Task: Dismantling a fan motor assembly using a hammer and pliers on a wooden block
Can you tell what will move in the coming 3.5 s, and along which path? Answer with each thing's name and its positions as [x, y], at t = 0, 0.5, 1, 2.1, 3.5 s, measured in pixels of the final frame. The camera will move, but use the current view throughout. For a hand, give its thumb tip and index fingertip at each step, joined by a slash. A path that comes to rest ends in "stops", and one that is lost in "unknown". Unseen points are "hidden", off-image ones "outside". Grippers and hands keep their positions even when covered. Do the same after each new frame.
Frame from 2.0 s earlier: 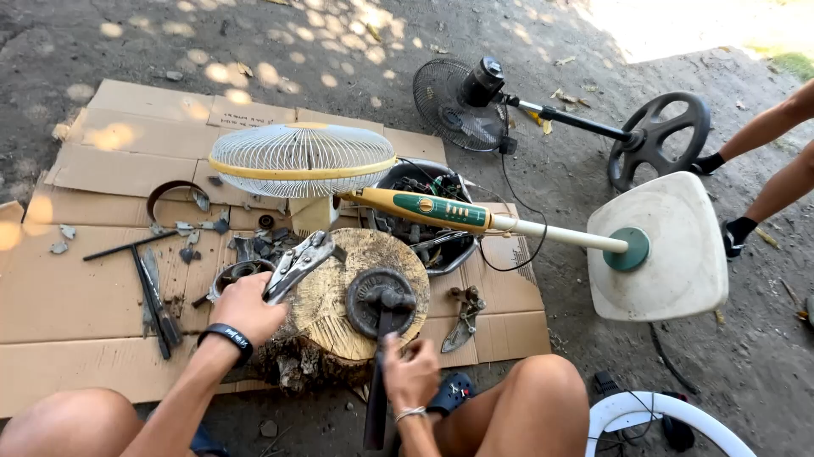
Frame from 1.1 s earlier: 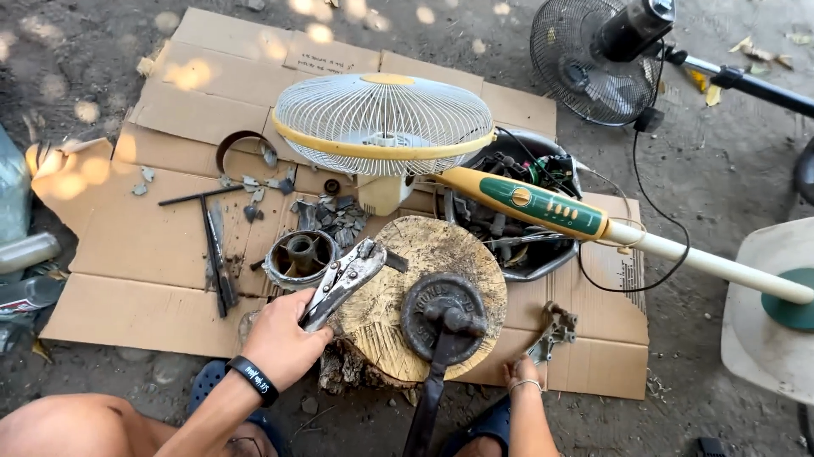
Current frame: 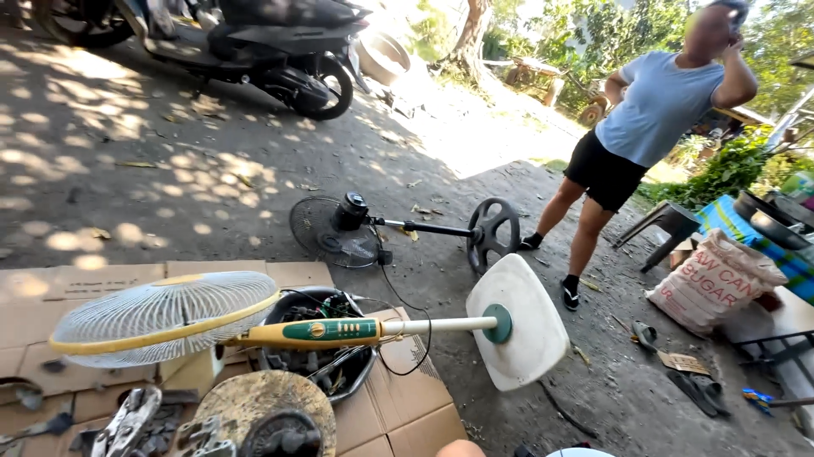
locking pliers: hidden hidden [106, 446] outside outside
ball-peen hammer: [293, 443] [293, 443] outside outside outside

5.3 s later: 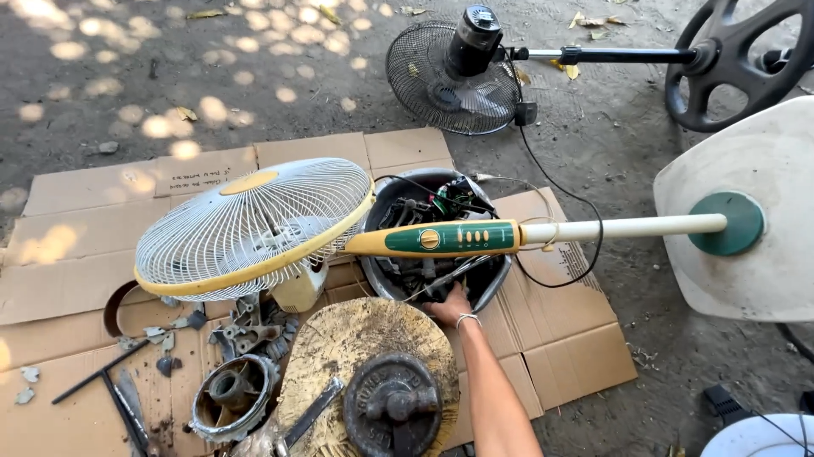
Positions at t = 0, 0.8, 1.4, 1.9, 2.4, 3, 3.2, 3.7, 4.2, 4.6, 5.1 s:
ball-peen hammer: [402, 432] [402, 432] [402, 432] [402, 432] [402, 432] [408, 417] [408, 412] [443, 415] [447, 410] [445, 412] [439, 419]
curved chrome faucet: [445, 279] [516, 286] outside outside outside outside outside outside outside outside outside
right hand: [423, 307]/[451, 287] [465, 295]/[477, 294] [545, 445]/[520, 446] outside outside outside outside outside outside outside outside

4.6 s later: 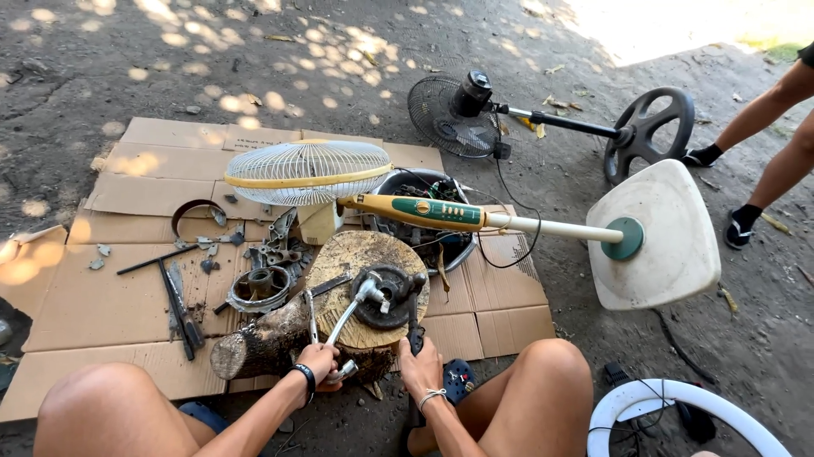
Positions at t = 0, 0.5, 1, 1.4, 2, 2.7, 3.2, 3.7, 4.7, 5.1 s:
ball-peen hammer: [415, 330] [407, 333] [464, 278] [410, 332] [409, 342] [409, 323] [408, 344] [413, 332] [421, 295] [422, 296]
curved chrome faucet: [343, 320] [343, 329] [343, 327] [345, 326] [344, 324] [343, 320] [342, 320] [347, 320] [332, 298] [307, 271]
left hand: [329, 345]/[338, 353] [327, 357]/[336, 366] [330, 353]/[336, 367] [335, 359]/[344, 366] [334, 352]/[340, 365] [332, 349]/[335, 363] [332, 350]/[335, 360] [335, 350]/[339, 363] [323, 326]/[333, 337] [303, 305]/[317, 313]
right hand: [407, 342]/[409, 353] [402, 342]/[404, 355] [421, 303]/[423, 310] [398, 348]/[398, 363] [401, 352]/[404, 365] [399, 335]/[399, 351] [398, 358]/[399, 370] [405, 342]/[404, 359] [417, 309]/[426, 315] [427, 308]/[436, 299]

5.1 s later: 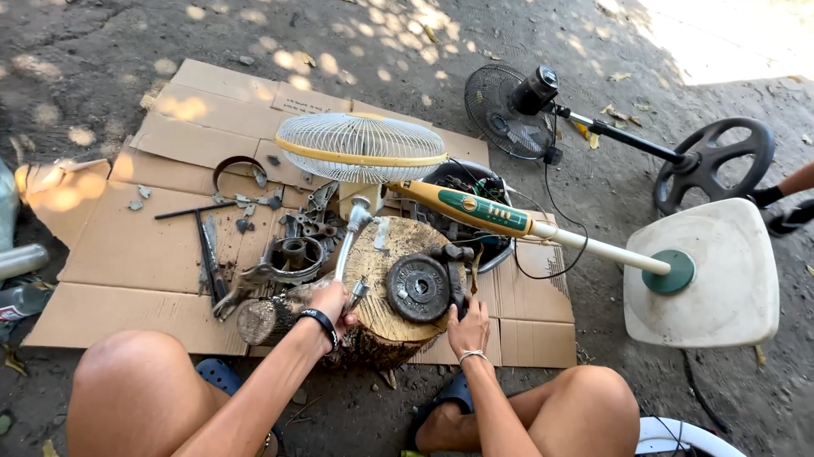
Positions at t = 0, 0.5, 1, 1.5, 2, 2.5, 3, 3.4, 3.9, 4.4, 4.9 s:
ball-peen hammer: [459, 298] [456, 299] [456, 299] [456, 299] [456, 299] [456, 299] [456, 299] [456, 299] [456, 299] [456, 304] [462, 342]
curved chrome faucet: [345, 251] [346, 255] [341, 246] [333, 237] [327, 236] [331, 236] [334, 239] [335, 238] [331, 240] [360, 271] [371, 299]
left hand: [335, 286]/[348, 296] [338, 291]/[345, 296] [332, 281]/[341, 287] [328, 267]/[334, 277] [327, 266]/[330, 272] [330, 264]/[335, 269] [331, 267]/[336, 276] [330, 271]/[334, 280] [331, 277]/[334, 281] [352, 298]/[353, 310] [353, 321]/[359, 338]
right hand: [454, 309]/[465, 300] [420, 287]/[414, 276] [409, 273]/[413, 270] [406, 292]/[406, 285] [392, 257]/[399, 241] [427, 301]/[425, 292] [426, 293]/[427, 292] [425, 293]/[427, 292] [414, 253]/[414, 244] [445, 327]/[463, 319] [433, 348]/[436, 356]

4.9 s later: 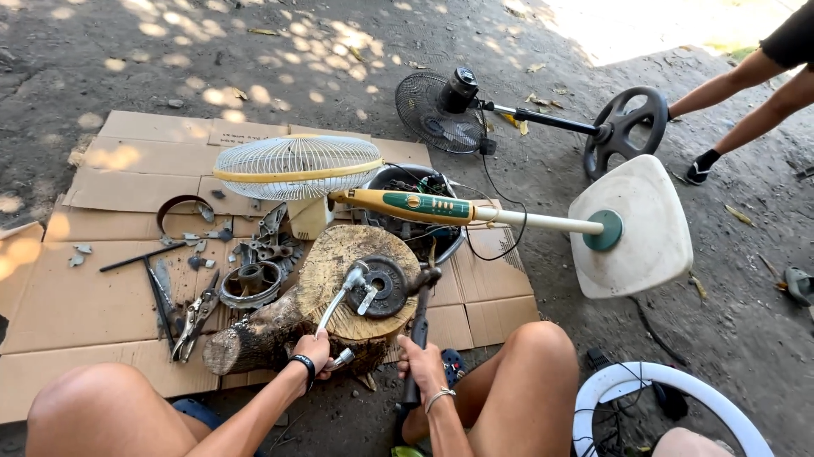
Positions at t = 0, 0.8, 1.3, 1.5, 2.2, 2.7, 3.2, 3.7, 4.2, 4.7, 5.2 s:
ball-peen hammer: [420, 325] [420, 289] [391, 342] [413, 305] [398, 334] [413, 319] [392, 336] [396, 289] [395, 317] [464, 263] [391, 340]
curved chrome faucet: [333, 306] [339, 314] [343, 319] [344, 314] [346, 317] [345, 319] [326, 317] [324, 320] [329, 322] [330, 317] [320, 308]
left hand: [319, 330]/[328, 345] [332, 340]/[333, 357] [336, 343]/[338, 358] [338, 344]/[340, 359] [340, 345]/[341, 360] [336, 349]/[338, 362] [321, 344]/[332, 355] [322, 345]/[330, 360] [320, 346]/[324, 364] [321, 343]/[323, 361] [312, 337]/[318, 354]
right hand: [398, 339]/[402, 346] [390, 314]/[395, 330] [381, 369]/[383, 382] [387, 334]/[392, 344] [388, 363]/[387, 375] [387, 344]/[386, 354] [383, 359]/[382, 368] [395, 295]/[395, 308] [385, 329]/[385, 336] [412, 282]/[415, 286] [379, 366]/[379, 370]

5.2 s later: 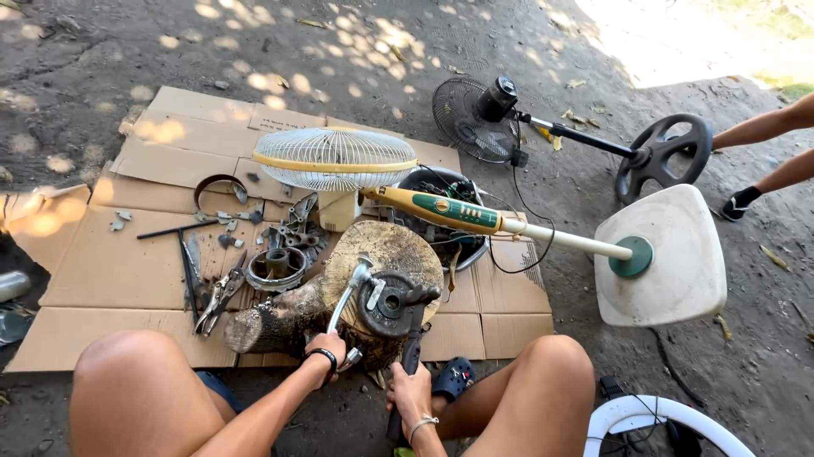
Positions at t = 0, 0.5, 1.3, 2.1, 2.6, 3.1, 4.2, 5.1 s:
ball-peen hammer: [412, 345] [495, 287] [410, 347] [446, 298] [409, 357] [443, 314] [402, 353] [405, 359]
curved chrome faucet: [341, 305] [343, 312] [336, 304] [346, 313] [347, 324] [350, 318] [343, 304] [344, 313]
right hand: [396, 369]/[396, 373] [448, 303]/[452, 306] [395, 359]/[395, 371] [411, 308]/[416, 322] [397, 363]/[394, 375] [411, 319]/[410, 329] [391, 366]/[389, 378] [390, 364]/[391, 375]

